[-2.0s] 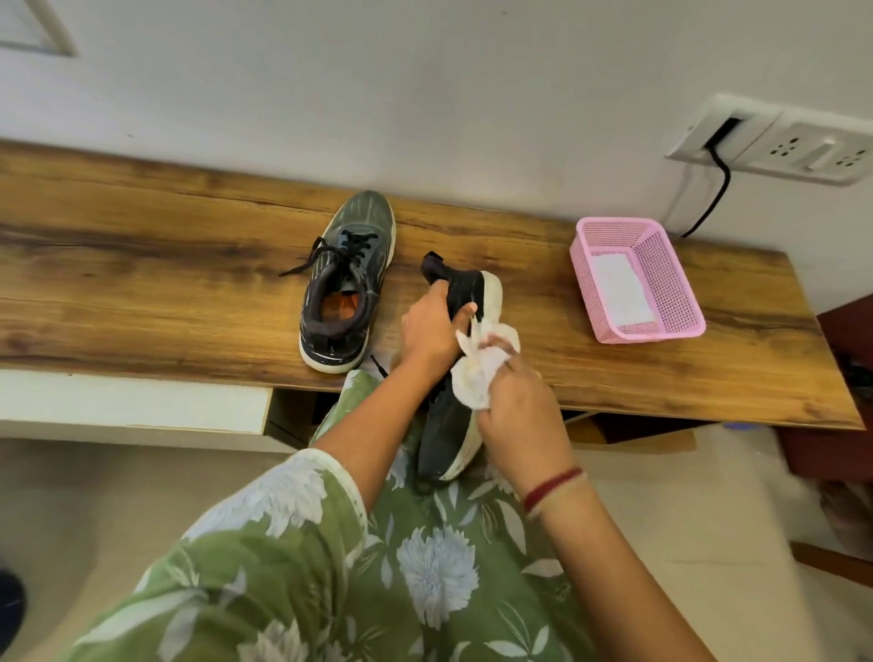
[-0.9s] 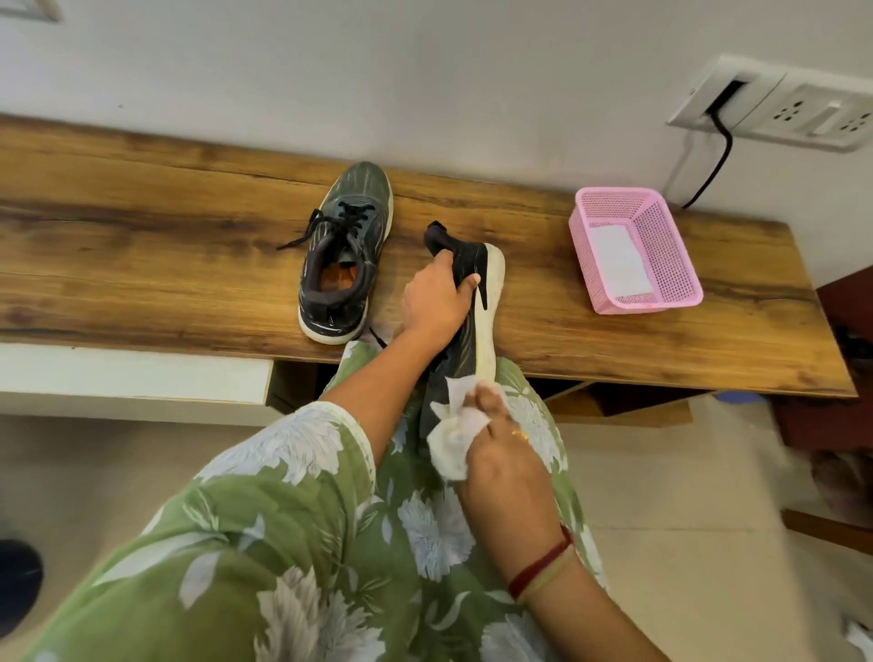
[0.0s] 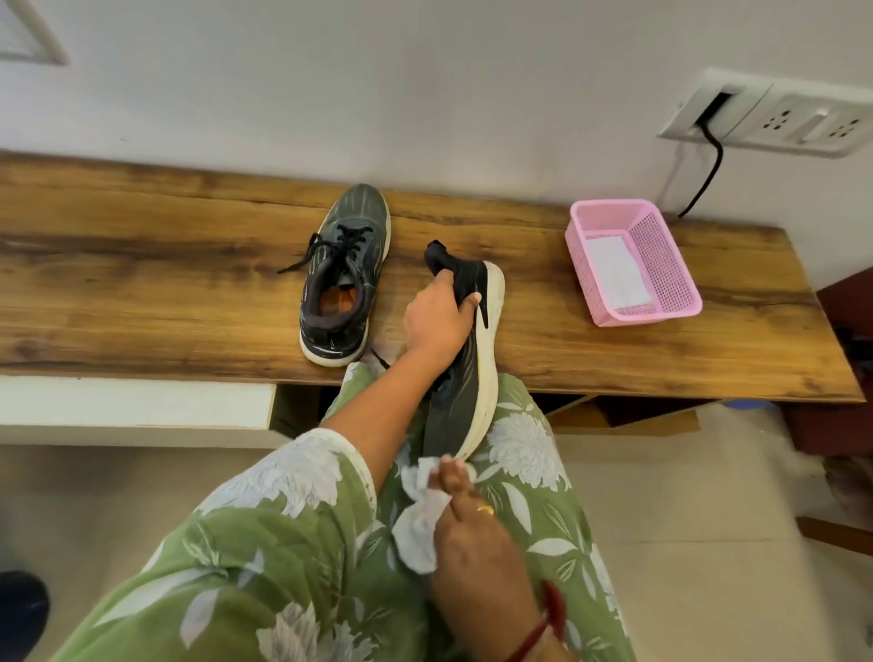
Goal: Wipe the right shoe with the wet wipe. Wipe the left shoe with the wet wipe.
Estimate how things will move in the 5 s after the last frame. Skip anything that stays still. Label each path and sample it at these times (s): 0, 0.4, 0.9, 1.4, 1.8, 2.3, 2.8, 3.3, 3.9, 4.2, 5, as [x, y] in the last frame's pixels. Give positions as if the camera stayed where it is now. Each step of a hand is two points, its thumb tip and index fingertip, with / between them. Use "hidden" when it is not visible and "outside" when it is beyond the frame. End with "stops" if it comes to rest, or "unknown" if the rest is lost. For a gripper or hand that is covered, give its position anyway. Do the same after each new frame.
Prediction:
dark grey sneaker with white sole: [467, 358] [478, 349] [509, 298] [481, 276] [483, 277] [492, 282] [492, 280] [506, 276] stops
white wet wipe: [423, 515] [591, 346] [732, 307] [588, 330] [560, 323] [559, 325] [545, 310] [564, 275] [448, 303] [436, 330] [439, 335]
left hand: [475, 288]/[454, 282] [509, 285]/[491, 270] [537, 315]/[565, 304] [481, 314]/[494, 300] [482, 302]/[443, 274] [476, 307]/[466, 262] [491, 279]/[502, 242] [511, 272]/[505, 237] [358, 255]/[341, 284] [370, 260]/[357, 296] [367, 278]/[359, 292]
right hand: [406, 563]/[413, 498] [618, 335]/[598, 324] [781, 288]/[768, 270] [614, 320]/[602, 316] [585, 318]/[581, 312] [583, 323]/[583, 319] [573, 311]/[575, 304] [590, 270]/[599, 265] [464, 292]/[459, 284] [454, 323]/[448, 315] [457, 327]/[435, 320]

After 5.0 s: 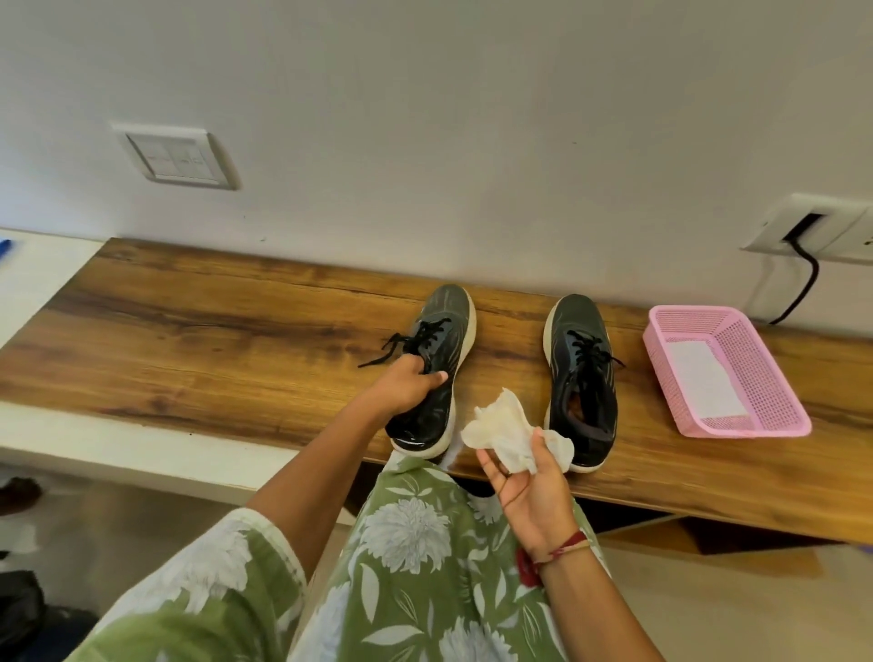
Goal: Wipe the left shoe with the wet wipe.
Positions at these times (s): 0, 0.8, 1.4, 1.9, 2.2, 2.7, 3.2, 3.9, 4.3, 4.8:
dark grey sneaker with orange insole: [435, 364] [483, 430] [481, 427] [475, 415] [493, 435] [491, 416] [494, 437] [486, 431] [491, 437] [493, 437]
white wet wipe: [513, 434] [546, 433] [486, 517] [474, 468] [496, 515] [480, 465] [554, 446] [520, 444] [569, 456] [552, 449]
left hand: [447, 371]/[438, 383] [451, 426]/[475, 453] [454, 420]/[471, 446] [448, 431]/[480, 456] [464, 432]/[482, 465] [459, 438]/[482, 465] [462, 431]/[470, 473] stops
right hand: [533, 429]/[509, 418] [554, 421]/[533, 432] [483, 519]/[479, 489] [473, 484]/[470, 446] [496, 520]/[487, 507] [482, 478]/[480, 438] [554, 429]/[539, 442] [535, 435]/[523, 429] [551, 491]/[560, 442] [543, 432]/[552, 432]

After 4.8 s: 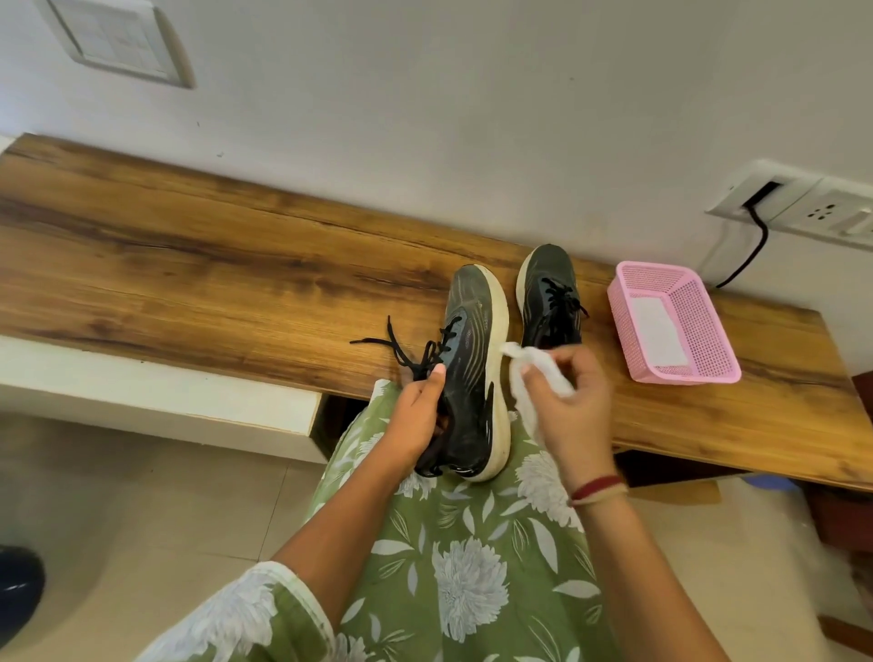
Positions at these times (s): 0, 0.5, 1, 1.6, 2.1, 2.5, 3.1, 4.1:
white wet wipe: [532, 378] [479, 373] [456, 401] [454, 403] [537, 381] [487, 392] [478, 395] [471, 371]
left hand: [441, 365]/[442, 403] [435, 365]/[445, 403] [432, 363]/[453, 389] [431, 363]/[438, 381] [433, 368]/[443, 390] [433, 368]/[445, 396] [436, 360]/[448, 391] [433, 361]/[453, 387]
right hand: [524, 363]/[534, 362] [485, 407]/[466, 378] [472, 432]/[443, 407] [457, 437]/[431, 411] [550, 374]/[537, 356] [500, 431]/[476, 388] [482, 431]/[464, 384] [475, 410]/[455, 369]

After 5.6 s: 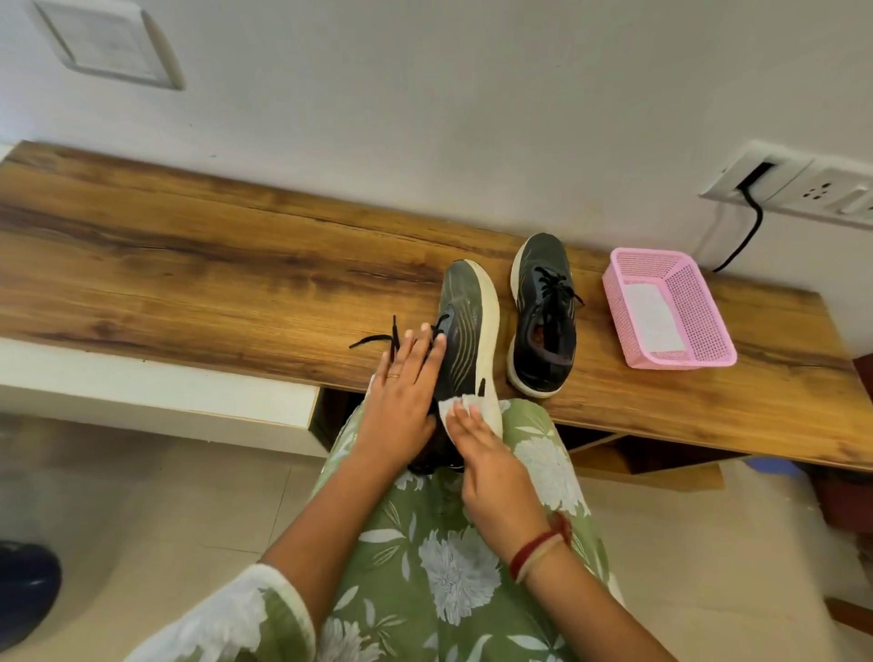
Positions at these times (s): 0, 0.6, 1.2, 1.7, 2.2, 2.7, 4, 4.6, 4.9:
white wet wipe: [462, 408] [464, 432] [450, 451] [452, 442] [452, 414] [448, 411] [466, 394] [470, 410] [463, 412]
left hand: [435, 401]/[436, 335] [436, 393]/[449, 337] [435, 392]/[431, 328] [434, 377]/[428, 332] [432, 381]/[427, 330] [442, 384]/[430, 330] stops
right hand: [467, 451]/[444, 400] [484, 454]/[453, 420] [471, 470]/[442, 428] [478, 475]/[447, 432] [475, 470]/[447, 423] [486, 452]/[446, 420] [497, 435]/[464, 396] [499, 449]/[470, 404] [492, 446]/[465, 401]

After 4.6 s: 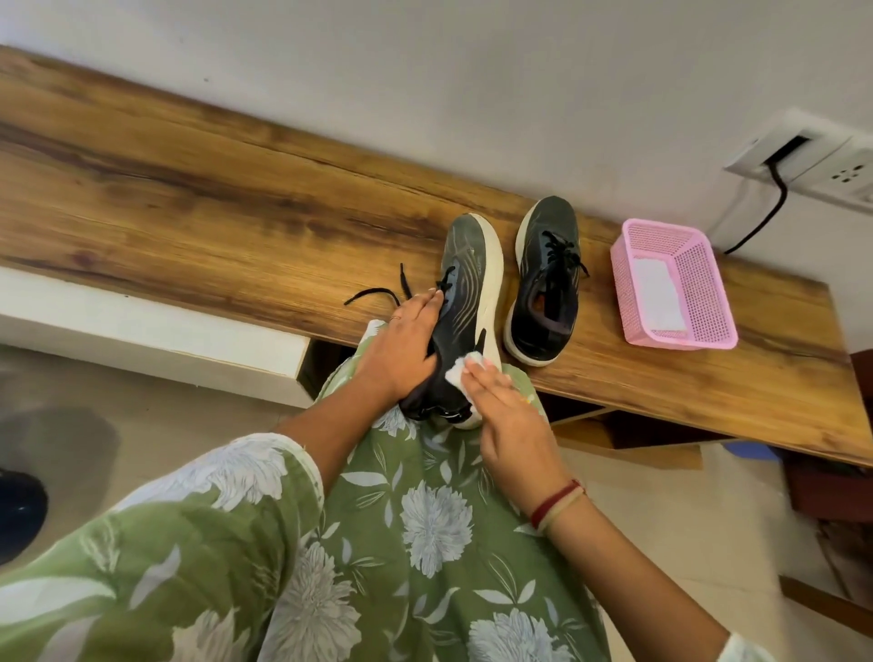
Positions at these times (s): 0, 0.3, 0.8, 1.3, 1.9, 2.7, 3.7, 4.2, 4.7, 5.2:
white wet wipe: [462, 371] [456, 373] [511, 332] [477, 367] [471, 326] [475, 336] [467, 398] [458, 399] [454, 304] [458, 300]
left hand: [433, 344]/[439, 286] [433, 344]/[437, 288] [435, 343]/[437, 287] [435, 343]/[438, 288] [438, 340]/[436, 288] [439, 340]/[438, 288] [438, 343]/[437, 287] [436, 345]/[438, 284] [436, 328]/[428, 278] [439, 325]/[433, 282]
right hand: [489, 412]/[464, 365] [483, 409]/[458, 362] [520, 350]/[502, 314] [490, 421]/[472, 370] [479, 340]/[475, 303] [485, 351]/[486, 295] [480, 406]/[463, 389] [471, 407]/[447, 371] [463, 329]/[448, 311] [470, 333]/[450, 307]

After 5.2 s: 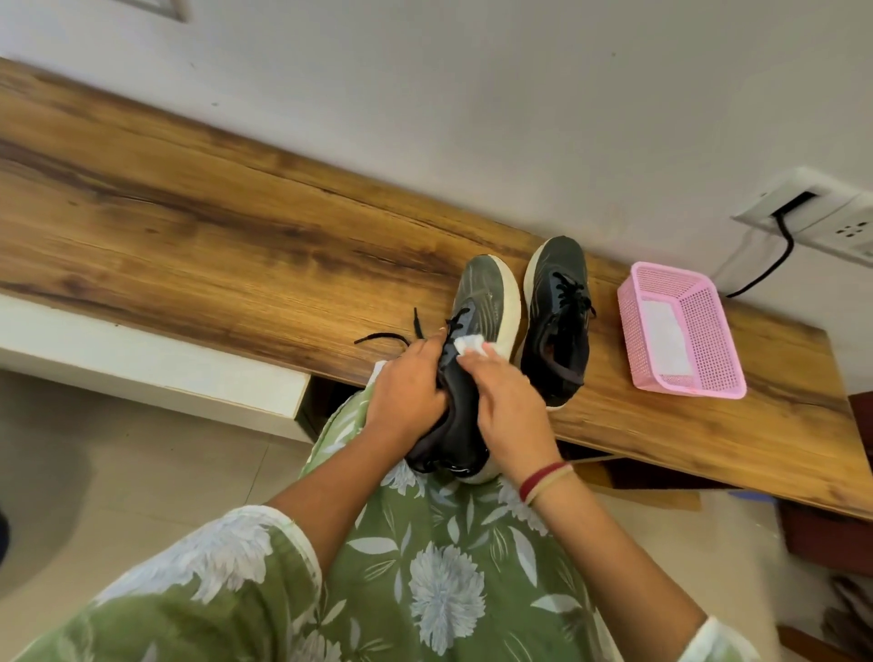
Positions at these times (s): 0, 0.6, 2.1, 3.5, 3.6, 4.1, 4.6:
dark grey sneaker with orange insole: [461, 367] [473, 361] [473, 364] [476, 375] stops
white wet wipe: [471, 345] [474, 378] [461, 371] [497, 313] [482, 337] [500, 323] [501, 315]
left hand: [449, 369]/[443, 322] [446, 376]/[444, 325] [448, 371]/[447, 327] [449, 369]/[461, 324] stops
right hand: [482, 381]/[461, 351] [477, 420]/[455, 376] [472, 384]/[449, 347] [511, 347]/[494, 326] [498, 370]/[477, 349] [522, 360]/[500, 336] [524, 354]/[503, 326]

